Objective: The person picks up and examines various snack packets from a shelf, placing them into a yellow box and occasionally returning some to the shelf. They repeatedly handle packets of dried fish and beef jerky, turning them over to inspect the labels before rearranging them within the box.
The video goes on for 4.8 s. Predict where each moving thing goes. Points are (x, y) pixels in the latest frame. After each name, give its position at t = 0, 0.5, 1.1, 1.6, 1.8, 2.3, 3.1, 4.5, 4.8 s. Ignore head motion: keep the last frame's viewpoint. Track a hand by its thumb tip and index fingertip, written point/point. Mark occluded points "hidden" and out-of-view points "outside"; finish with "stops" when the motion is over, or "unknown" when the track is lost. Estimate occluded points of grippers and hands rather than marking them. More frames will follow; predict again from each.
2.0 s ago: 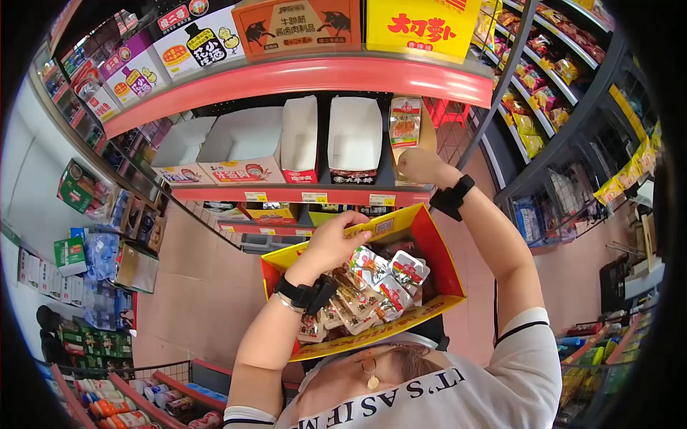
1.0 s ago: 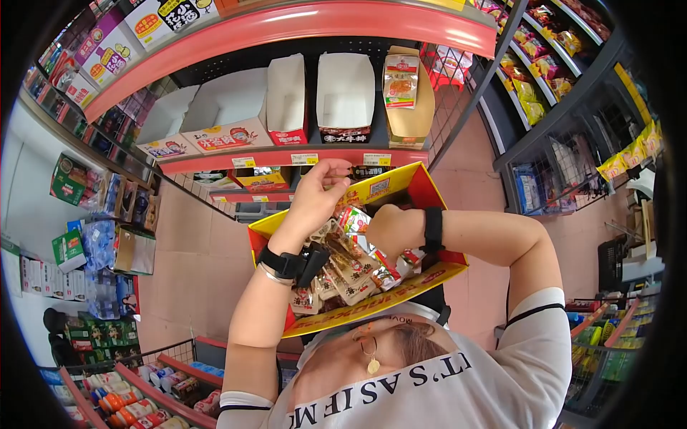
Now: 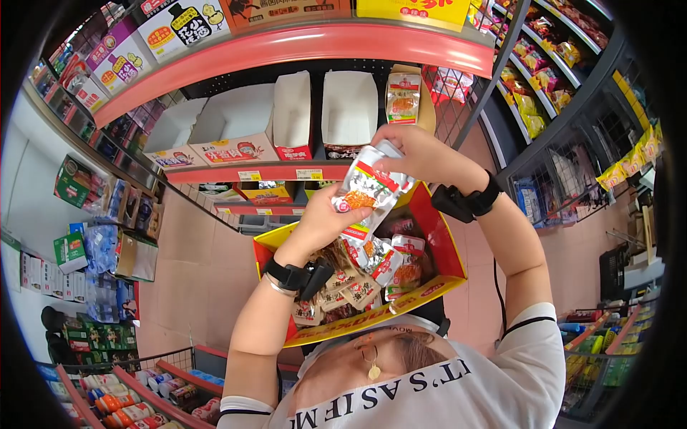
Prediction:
bunch of silver and red snack packets: (370, 189) (363, 191) (402, 100) (402, 110) (404, 112) (404, 105) stops
bunch of silver and red snack packets: hidden hidden (363, 248) (363, 248) (363, 248) (363, 248) (359, 256) (331, 185) (348, 187)
left hand: (370, 210)/(364, 192) (372, 210)/(361, 196) (367, 216)/(361, 194) (366, 215)/(361, 199) (366, 216)/(362, 199) (354, 203)/(355, 188) (340, 188)/(332, 166) (318, 167)/(322, 168) (335, 174)/(336, 170)
right hand: (379, 170)/(377, 151) (358, 175)/(366, 147) (413, 83)/(415, 74) (400, 92)/(408, 87) (411, 87)/(409, 86) (394, 87)/(398, 85) (355, 240)/(354, 237) (351, 162)/(345, 163) (348, 163)/(346, 159)

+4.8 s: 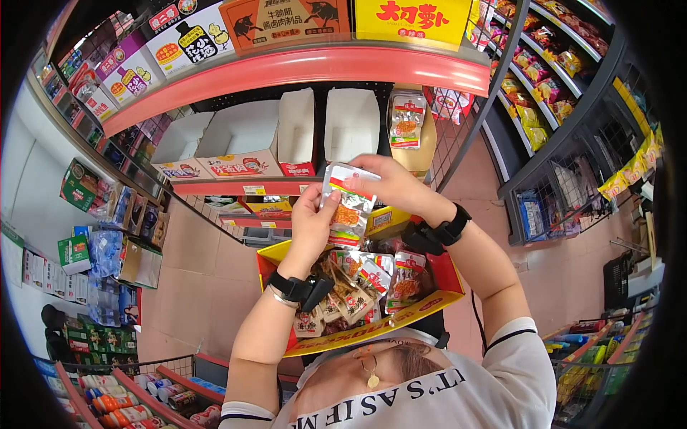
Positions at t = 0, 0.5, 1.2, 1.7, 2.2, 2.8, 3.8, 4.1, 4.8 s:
bunch of silver and red snack packets: (348, 205) (408, 116) (406, 124) (414, 127) stops
bunch of silver and red snack packets: (367, 270) (367, 270) (367, 270) (367, 270) (367, 270) hidden (371, 269) (374, 269) (363, 240)
left hand: (335, 192)/(337, 187) (347, 204)/(344, 190) unknown
right hand: (348, 181)/(346, 177) (416, 107)/(421, 93) (410, 111)/(413, 111) (362, 204)/(373, 195) (371, 277)/(379, 262) (360, 268)/(355, 257) (358, 248)/(356, 245) (356, 252)/(360, 247) (363, 198)/(364, 200)

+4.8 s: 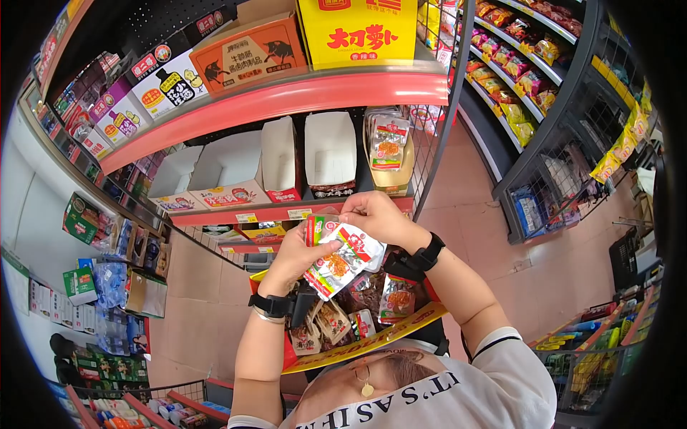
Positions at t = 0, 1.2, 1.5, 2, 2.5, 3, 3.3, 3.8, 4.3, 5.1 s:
left hand: (339, 244)/(333, 223) (342, 255)/(341, 239) stops
right hand: (342, 218)/(344, 220) (354, 201)/(361, 220) (356, 205)/(362, 222) (353, 204)/(359, 224) (352, 208)/(357, 223) (354, 205)/(359, 222) (354, 203)/(358, 222) (355, 203)/(362, 224) (352, 206)/(358, 220) (351, 211)/(358, 221)

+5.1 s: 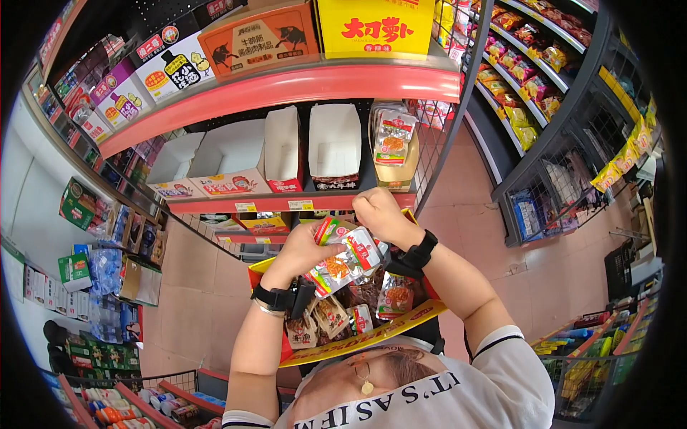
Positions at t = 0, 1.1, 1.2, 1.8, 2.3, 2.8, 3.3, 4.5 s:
bunch of silver and red snack packets: (345, 256) (344, 258) (343, 258) (340, 260) (336, 255) (321, 231) (325, 228) (348, 202)
left hand: (344, 250)/(342, 233) (343, 250)/(341, 231) (344, 250)/(342, 230) (341, 252)/(337, 232) (339, 249)/(336, 228) (319, 217)/(308, 197) (309, 205)/(310, 195) (305, 207)/(318, 211)
right hand: (355, 204)/(361, 214) (353, 201)/(361, 212) (352, 202)/(360, 214) (348, 206)/(357, 218) (356, 201)/(364, 219) (339, 194)/(345, 187) (338, 209)/(344, 200) (361, 180)/(364, 176)

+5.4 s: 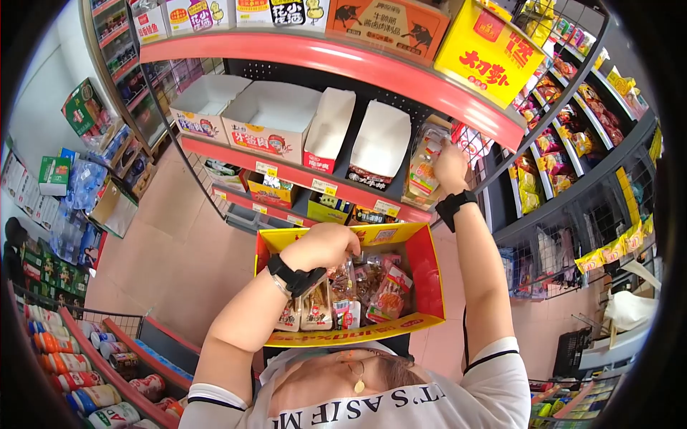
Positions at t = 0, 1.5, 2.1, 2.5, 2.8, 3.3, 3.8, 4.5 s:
silver and red snack packet: (390, 294) (351, 214) (349, 190) (359, 198) (356, 193) (372, 211) (368, 206) (427, 163)
silver and red snack packet: (347, 314) (347, 314) (347, 314) (349, 316) (354, 289) (373, 217) (370, 210) (428, 166)
left hand: (341, 258)/(352, 252) (343, 201)/(341, 196) (339, 182)/(336, 175) (348, 189)/(345, 183) (345, 187)/(342, 180) (355, 194)/(358, 192) (354, 194)/(355, 187) (354, 199)/(354, 186)
right hand: (434, 154)/(443, 142) (376, 213)/(382, 211) (354, 296)/(352, 294) (352, 315)/(356, 301) (360, 270)/(363, 267) (404, 189)/(406, 192) (386, 203)/(387, 190) (440, 169)/(451, 152)

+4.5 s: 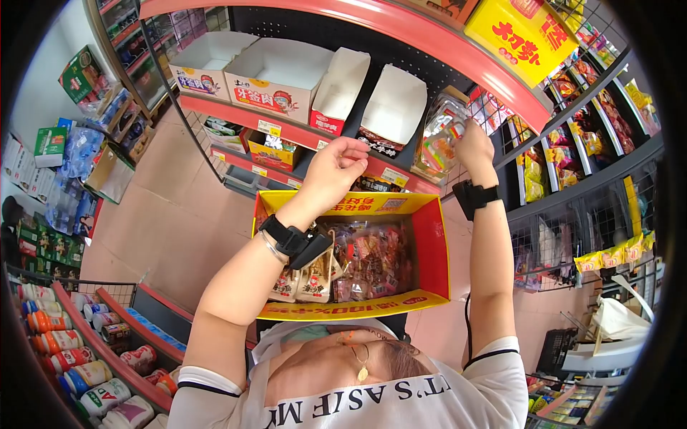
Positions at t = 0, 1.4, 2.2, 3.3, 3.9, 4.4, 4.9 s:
yellow cardboard box with red interior: (350, 255) (367, 257) (367, 253) (380, 253) (395, 253) (371, 253) (369, 251)
silver and red snack packet: (442, 134) (449, 149) stops
silver and red snack packet: (442, 137) (448, 152) stops
bunch of beige dried fish packets: hidden (317, 246) (311, 233) (370, 187) (360, 195) (337, 203) (341, 203)
left hand: (365, 163)/(366, 149) (346, 128)/(345, 114) (306, 177)/(306, 172) (372, 211)/(367, 189) (342, 190)/(367, 209) (314, 176)/(334, 195) (326, 207)/(329, 197)
right hand: (455, 142)/(467, 126) (326, 238)/(335, 233) (325, 241)/(332, 237) (385, 166)/(388, 149) (379, 193)/(389, 140) (365, 186)/(362, 175) (362, 178)/(350, 169)

